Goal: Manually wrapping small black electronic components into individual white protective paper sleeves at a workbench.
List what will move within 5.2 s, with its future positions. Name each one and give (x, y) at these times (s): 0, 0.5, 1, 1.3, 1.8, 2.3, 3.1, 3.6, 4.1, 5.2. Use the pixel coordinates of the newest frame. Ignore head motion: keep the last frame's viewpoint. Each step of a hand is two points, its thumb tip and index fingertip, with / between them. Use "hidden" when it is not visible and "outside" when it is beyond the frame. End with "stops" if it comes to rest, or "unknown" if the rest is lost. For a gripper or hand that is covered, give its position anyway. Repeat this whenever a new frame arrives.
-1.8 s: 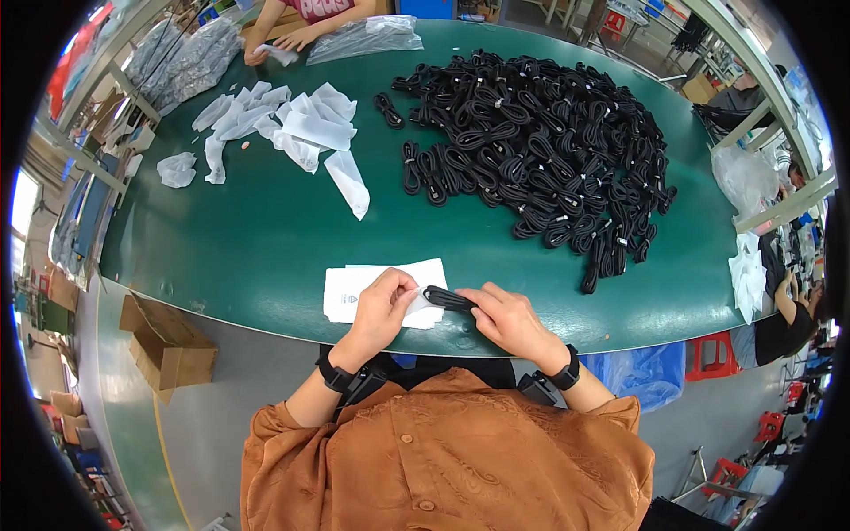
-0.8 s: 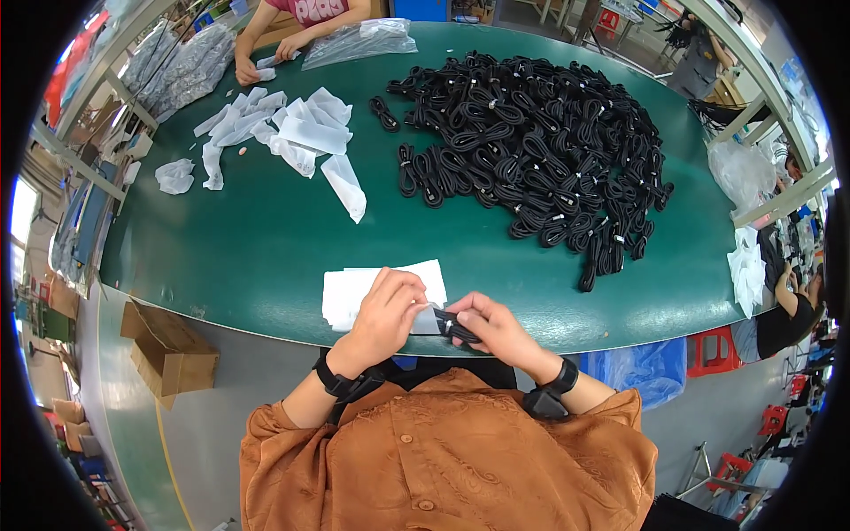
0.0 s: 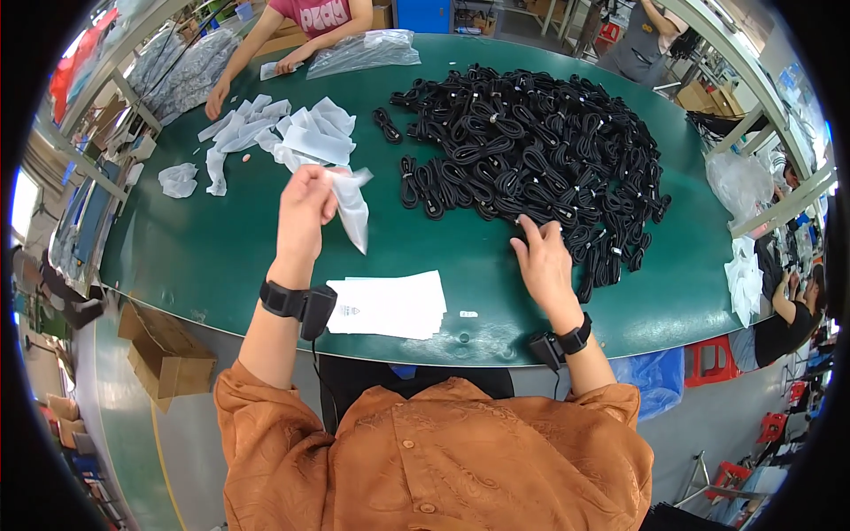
white paper sleeve: (340, 189) (300, 177) (300, 177) (300, 177) (300, 177) (300, 177) hidden hidden hidden hidden
coiled black cable: hidden (495, 243) (468, 296) (474, 301) (480, 321) (462, 306) hidden hidden hidden hidden
white paper sleeve: (388, 303) (388, 303) (368, 296) (382, 299) (433, 323) (424, 307) (298, 170) (298, 170) (298, 170) hidden
coiled black cable: hidden hidden (539, 253) (539, 253) (539, 253) (539, 253) (498, 282) (454, 319) (450, 324) hidden
white paper sleeve: hidden hidden hidden hidden hidden hidden (390, 287) (430, 315) (415, 346) (339, 235)
coiled black cable: hidden hidden hidden hidden hidden hidden (504, 227) (504, 227) (504, 227) (482, 272)
left hand: (323, 175)/(330, 176) (413, 293)/(414, 277) (423, 304)/(417, 299) (426, 305)/(423, 304) (439, 315)/(439, 312) (433, 284)/(431, 280) (433, 303)/(429, 294) (422, 308)/(420, 304) stops
right hand: (518, 242)/(526, 220) (511, 254)/(521, 250) (494, 303)/(498, 303) (500, 308)/(504, 309) (497, 303)/(496, 317) (463, 321)/(466, 292) (513, 291)/(516, 281) (476, 327)/(470, 312) (445, 339)/(439, 323) (495, 288)/(496, 269)

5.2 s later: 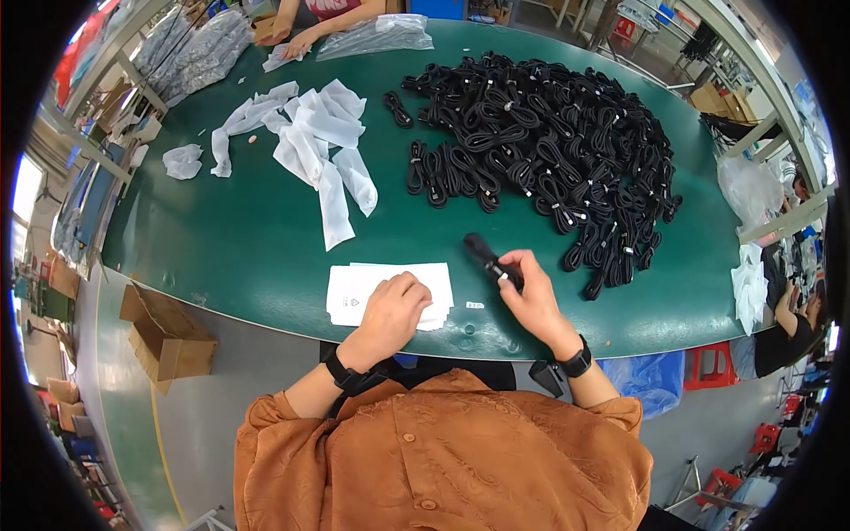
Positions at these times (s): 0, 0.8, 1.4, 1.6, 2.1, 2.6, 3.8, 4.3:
coiled black cable: (491, 262) (476, 317) (443, 278) hidden hidden hidden hidden hidden
white paper sleeve: (372, 289) (432, 311) (419, 278) (369, 192) (348, 188) stops
coiled black cable: hidden hidden hidden hidden (493, 205) (471, 312) (448, 276) hidden
white paper sleeve: hidden hidden hidden (396, 297) (370, 293) (426, 308) (426, 300) (450, 263)
left hand: (426, 299)/(424, 293) (440, 308)/(443, 307) (413, 259)/(410, 254) (365, 198)/(363, 183) (430, 306)/(425, 302) (425, 299)/(423, 297) (435, 275)/(431, 274) (327, 151)/(320, 146)
right hand: (505, 279)/(506, 259) (484, 322)/(474, 302) (461, 281)/(456, 250) (482, 203)/(485, 177) (500, 222)/(508, 215) (493, 322)/(496, 309) (452, 294)/(456, 280) (479, 226)/(484, 226)

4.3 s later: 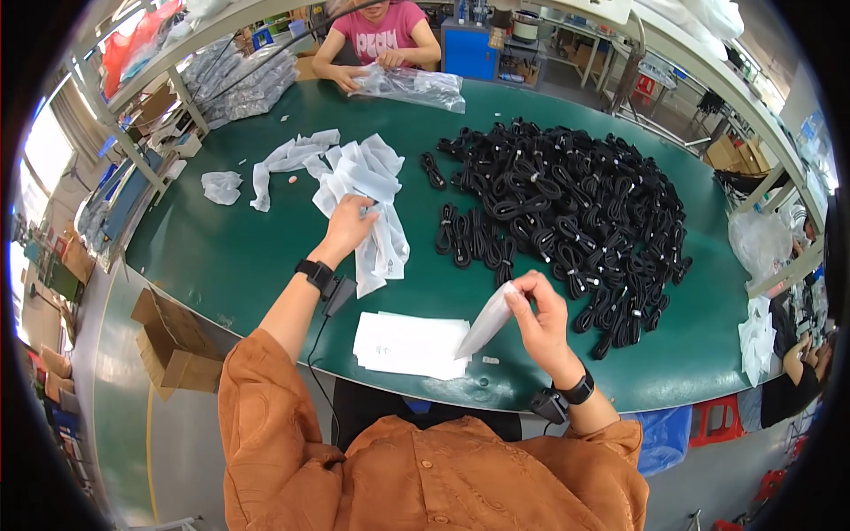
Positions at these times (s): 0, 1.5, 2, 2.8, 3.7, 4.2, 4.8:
white paper sleeve: (486, 321) (353, 235) hidden hidden hidden hidden hidden
pile of filled white sleeves: (363, 183) (340, 195) (333, 156) (322, 138) (352, 157) stops
coiled black cable: hidden hidden hidden hidden hidden (470, 270) (504, 332)
left hand: (381, 214)/(374, 208) (339, 279)/(346, 226) (330, 204)/(339, 171) (320, 168)/(325, 146) (376, 257)/(378, 236) (452, 357)/(452, 347) (467, 348)/(465, 344)
right hand: (509, 295)/(512, 295) (353, 285)/(365, 223) (332, 207)/(349, 164) (323, 172)/(335, 139) (451, 259)/(439, 240) (504, 275)/(499, 267) (517, 341)/(522, 334)

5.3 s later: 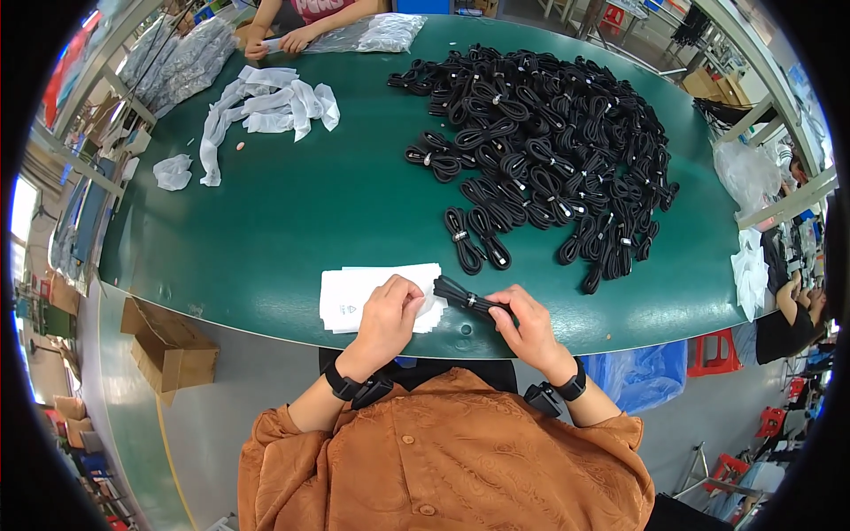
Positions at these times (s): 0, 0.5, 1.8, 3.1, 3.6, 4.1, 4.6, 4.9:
white paper sleeve: (369, 295) (433, 302) (316, 191) stops
coiled black cable: (461, 239) (461, 239) (461, 286) hidden hidden hidden hidden hidden
white paper sleeve: hidden hidden (367, 294) (331, 162) stops
coiled black cable: (489, 239) (489, 239) (489, 239) (493, 233) (474, 279) (456, 308) (452, 312) (432, 284)
white paper sleeve: hidden hidden hidden (405, 294) (362, 297) (371, 295) (429, 314) (416, 293)
left hand: (416, 299)/(414, 297) (428, 312)/(431, 309) (416, 298)/(413, 294) (404, 267)/(399, 243) (424, 311)/(417, 303) (417, 302)/(415, 300) (424, 307)/(424, 305) (406, 275)/(403, 271)
right hand: (494, 305)/(493, 297) (475, 311)/(471, 303) (469, 298)/(470, 276) (504, 259)/(505, 238) (488, 291)/(487, 276) (480, 320)/(473, 302) (457, 319)/(451, 296) (444, 324)/(450, 294)

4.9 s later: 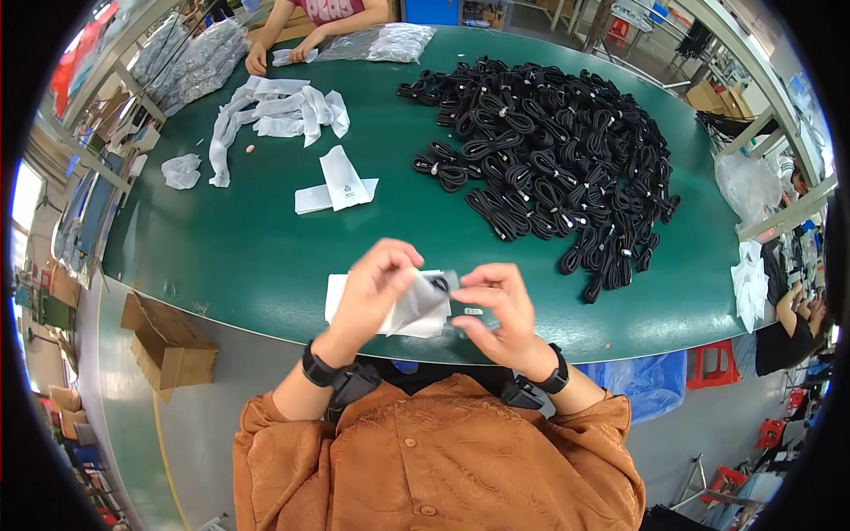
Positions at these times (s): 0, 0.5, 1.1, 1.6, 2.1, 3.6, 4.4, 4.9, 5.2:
white paper sleeve: (420, 297) (330, 199) stops
coiled black cable: hidden (502, 208) (502, 208) (487, 225) (485, 242) (455, 281) (371, 209) (418, 211) (421, 230)
white paper sleeve: hidden (405, 298) (405, 298) (405, 298) (370, 305) (416, 293) (355, 229) (410, 243) (406, 268)
coiled black cable: hidden hidden hidden hidden hidden (518, 237) (515, 245) (514, 255) (513, 263)
left hand: (415, 273)/(412, 270) (423, 327)/(443, 249) (435, 341)/(463, 279) (411, 350)/(414, 305) (421, 328)/(417, 319) (423, 295)/(419, 292) (341, 190)/(346, 191) (389, 202)/(406, 195) (404, 211)/(425, 206)

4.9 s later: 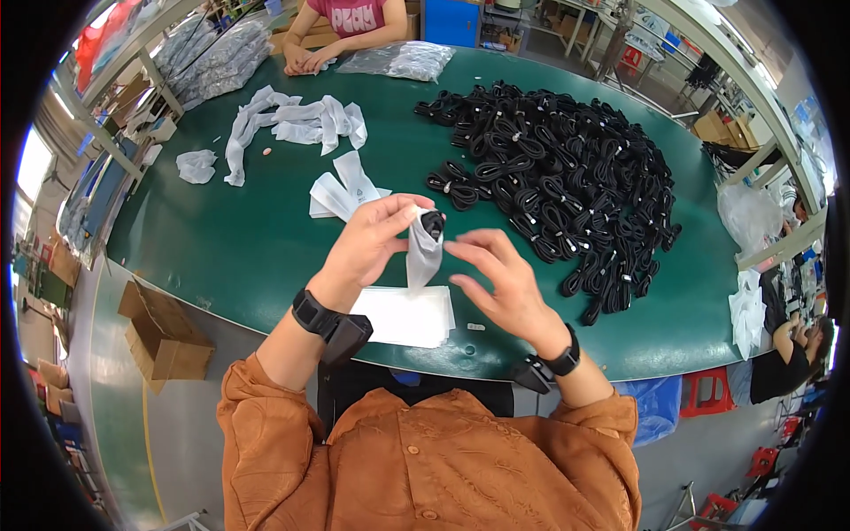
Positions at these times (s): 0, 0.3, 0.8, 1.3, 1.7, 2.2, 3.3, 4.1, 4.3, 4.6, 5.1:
coiled black cable: (432, 223) (436, 240) hidden hidden hidden hidden hidden hidden hidden hidden hidden
white paper sleeve: (424, 252) (419, 274) (439, 275) (342, 169) (344, 180) stops
coiled black cable: (522, 266) (522, 271) (506, 267) (495, 264) (477, 285) (460, 321) (451, 294) hidden hidden hidden hidden
white paper sleeve: (404, 316) (404, 316) (404, 316) (404, 316) (372, 299) (385, 303) (433, 297) (369, 218) stops
coiled black cable: hidden hidden hidden hidden (530, 237) (530, 237) (530, 237) (491, 286) (484, 290) (463, 315) (467, 318)
white paper sleeve: hidden hidden hidden hidden hidden hidden hidden (378, 306) (377, 308) (386, 305) (440, 315)
left hand: (413, 208)/(428, 204) (428, 217)/(446, 215) (446, 265)/(452, 253) (355, 184)/(336, 162) (432, 317)/(428, 307) (423, 315)/(420, 310) (439, 290)/(432, 288) (433, 317)/(431, 311) (427, 318)/(423, 315) (428, 314)/(424, 310) (439, 306)/(438, 305)
right hand: (462, 274)/(459, 246) (439, 258)/(442, 246) (459, 237)/(470, 235) (506, 267)/(511, 254) (483, 298)/(490, 281) (466, 330)/(470, 314) (451, 318)/(461, 291) (504, 277)/(501, 265) (496, 299)/(498, 284) (475, 325)/(477, 308) (465, 326)/(461, 306)

